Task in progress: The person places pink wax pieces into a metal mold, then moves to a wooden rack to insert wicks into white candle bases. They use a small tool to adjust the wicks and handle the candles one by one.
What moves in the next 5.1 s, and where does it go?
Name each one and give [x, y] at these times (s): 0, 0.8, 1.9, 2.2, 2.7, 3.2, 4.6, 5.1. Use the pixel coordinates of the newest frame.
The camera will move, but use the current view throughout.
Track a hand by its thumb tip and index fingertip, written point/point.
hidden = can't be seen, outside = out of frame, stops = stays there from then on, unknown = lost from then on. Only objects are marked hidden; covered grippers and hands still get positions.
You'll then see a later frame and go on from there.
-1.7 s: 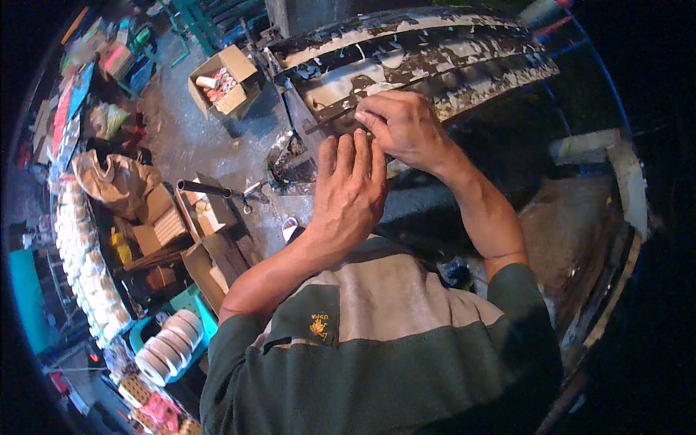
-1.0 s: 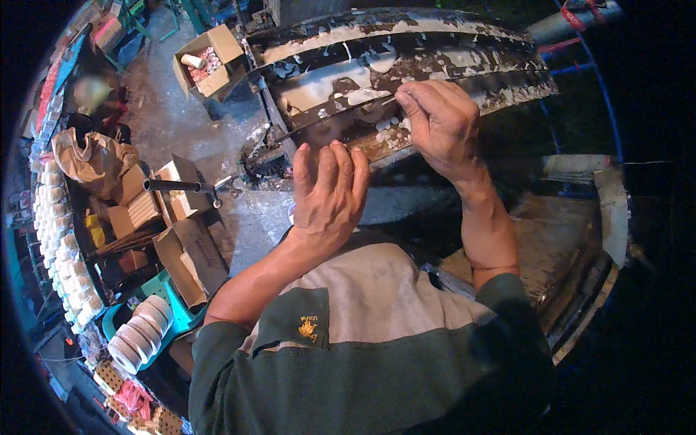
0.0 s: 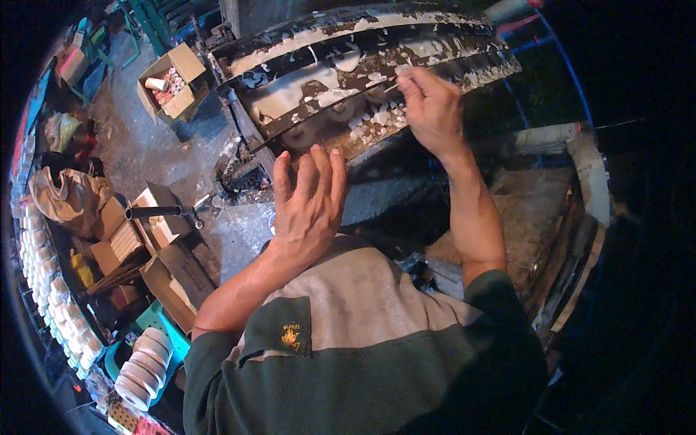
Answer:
thin pale stick: [383, 83] [413, 77] [423, 73] [451, 70] [437, 71] [472, 62] [452, 75] [453, 79]
left hand: [337, 188]/[333, 154] [341, 180]/[341, 159] [340, 178]/[338, 157] [337, 167]/[326, 148] [308, 142]/[297, 133] [313, 137]/[306, 129] [449, 82]/[453, 74] [457, 76]/[458, 68]
right hand: [399, 77]/[402, 73] [435, 71]/[436, 69] [434, 67]/[436, 64] [460, 63]/[460, 63] [444, 69]/[444, 69] [484, 61]/[483, 60] [494, 91]/[496, 82] [506, 88]/[506, 85]

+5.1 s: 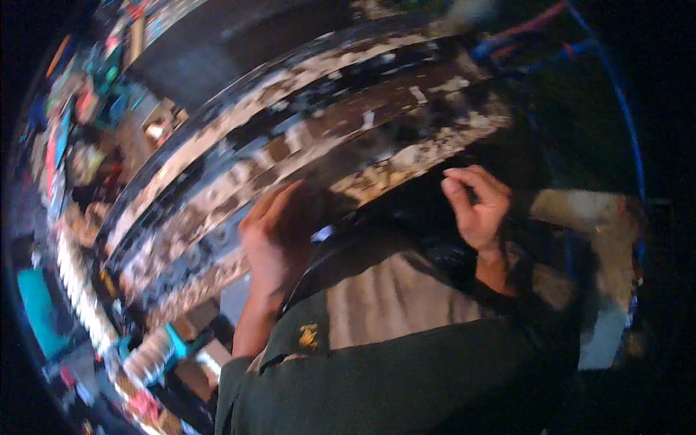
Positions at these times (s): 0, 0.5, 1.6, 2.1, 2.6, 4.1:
thin pale stick: [260, 229] [260, 237] hidden [276, 242] [293, 231] [301, 223]
left hand: [292, 207]/[295, 191] [277, 207]/[273, 198] [284, 215]/[281, 209] [287, 212]/[282, 205] [297, 204]/[293, 199] [302, 203]/[299, 191]
right hand: [444, 181]/[448, 174] [551, 52]/[548, 54] [544, 31]/[560, 43] [556, 37]/[548, 35] [553, 39]/[548, 40] [573, 54]/[563, 44]

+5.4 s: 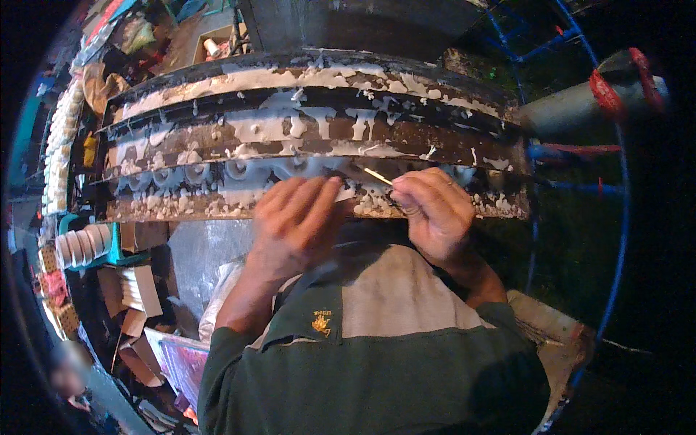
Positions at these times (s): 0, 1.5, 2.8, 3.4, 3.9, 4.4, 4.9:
thin pale stick: [378, 177] [396, 204] hidden hidden hidden hidden hidden
left hand: [342, 206]/[339, 182] [243, 238]/[231, 224] [104, 217]/[93, 187] [69, 191]/[66, 174] [83, 156]/[86, 145] [115, 87]/[122, 79] outside
right hand: [394, 192]/[400, 182] [593, 170]/[584, 167] [111, 225]/[105, 200] [76, 188]/[80, 168] [87, 160]/[93, 149] [87, 135]/[97, 133] [69, 148]/[73, 150]

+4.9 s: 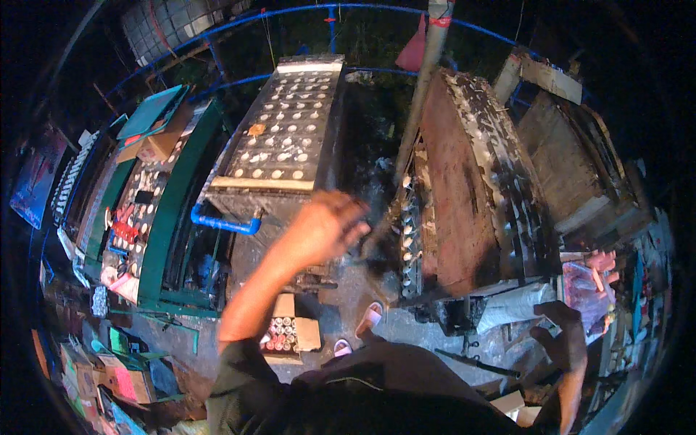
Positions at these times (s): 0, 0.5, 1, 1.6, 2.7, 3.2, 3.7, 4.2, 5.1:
red valve handle: hidden hidden hidden [266, 5] hidden [253, 18] hidden hidden [267, 8]
left hand: [362, 230]/[361, 210] [313, 78]/[316, 62] [281, 67]/[277, 64] [296, 47]/[273, 40] [284, 28]/[278, 26] [284, 43]/[276, 37] [279, 67]/[266, 66] [289, 71]/[276, 73] [283, 76]/[279, 80]
right hand: [533, 335]/[539, 310] [536, 201]/[533, 175] [405, 46]/[405, 38] [308, 42]/[312, 36] [252, 23]/[255, 19] [258, 23]/[250, 21] [253, 23]/[251, 20] [253, 16]/[252, 15] [251, 27]/[251, 22]

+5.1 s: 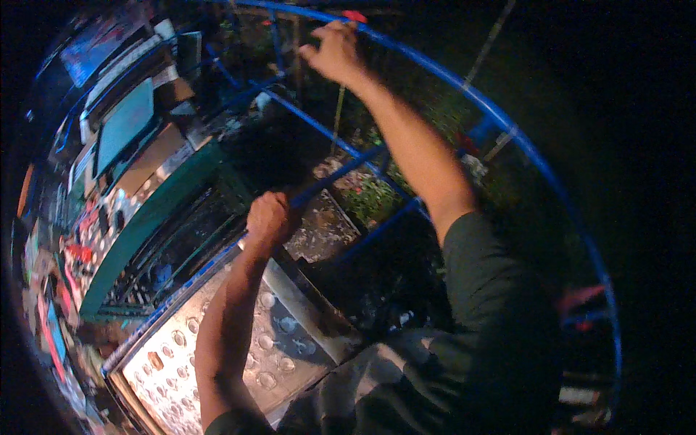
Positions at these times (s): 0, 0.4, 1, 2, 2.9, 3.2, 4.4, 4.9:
red valve handle: [355, 16] [355, 16] [355, 16] [355, 16] [355, 16] [349, 13] hidden [293, 41]
left hand: [297, 209]/[286, 210] [294, 193]/[286, 185] [333, 213]/[325, 189] [346, 242]/[335, 217] [346, 253]/[334, 231] [326, 253]/[313, 238] [327, 261]/[311, 239] [288, 280]/[277, 241]
right hand: [299, 52]/[312, 36] [304, 205]/[315, 194] [306, 287]/[333, 256] [339, 311]/[361, 290] [382, 113]/[391, 104] [356, 16]/[365, 12] [345, 21]/[363, 13] [291, 185]/[295, 165]

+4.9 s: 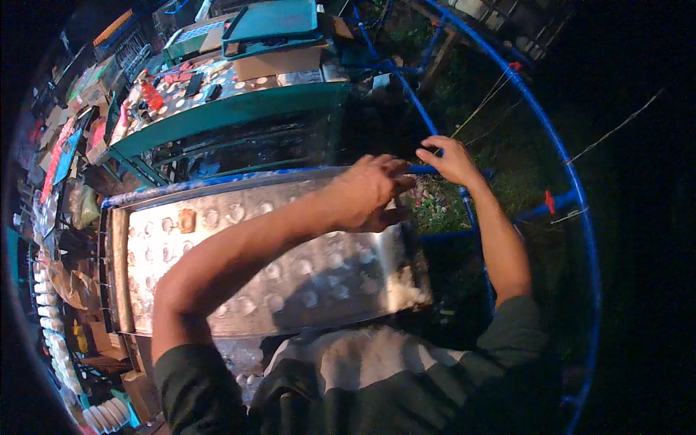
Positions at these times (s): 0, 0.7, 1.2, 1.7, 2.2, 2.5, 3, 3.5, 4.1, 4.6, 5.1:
left hand: [398, 217]/[409, 182] [74, 290]/[64, 273] [118, 304]/[110, 284] [129, 317]/[122, 298] [132, 298]/[127, 288] [107, 336]/[102, 330] outside outside outside outside outside/[163, 431]
right hand: [421, 154]/[429, 143] [275, 282]/[270, 255] [151, 273]/[145, 249] [102, 300]/[103, 280] [89, 292]/[95, 289] [127, 341]/[137, 344] [125, 381]/[127, 382] [140, 419]/[142, 418] outside outside outside

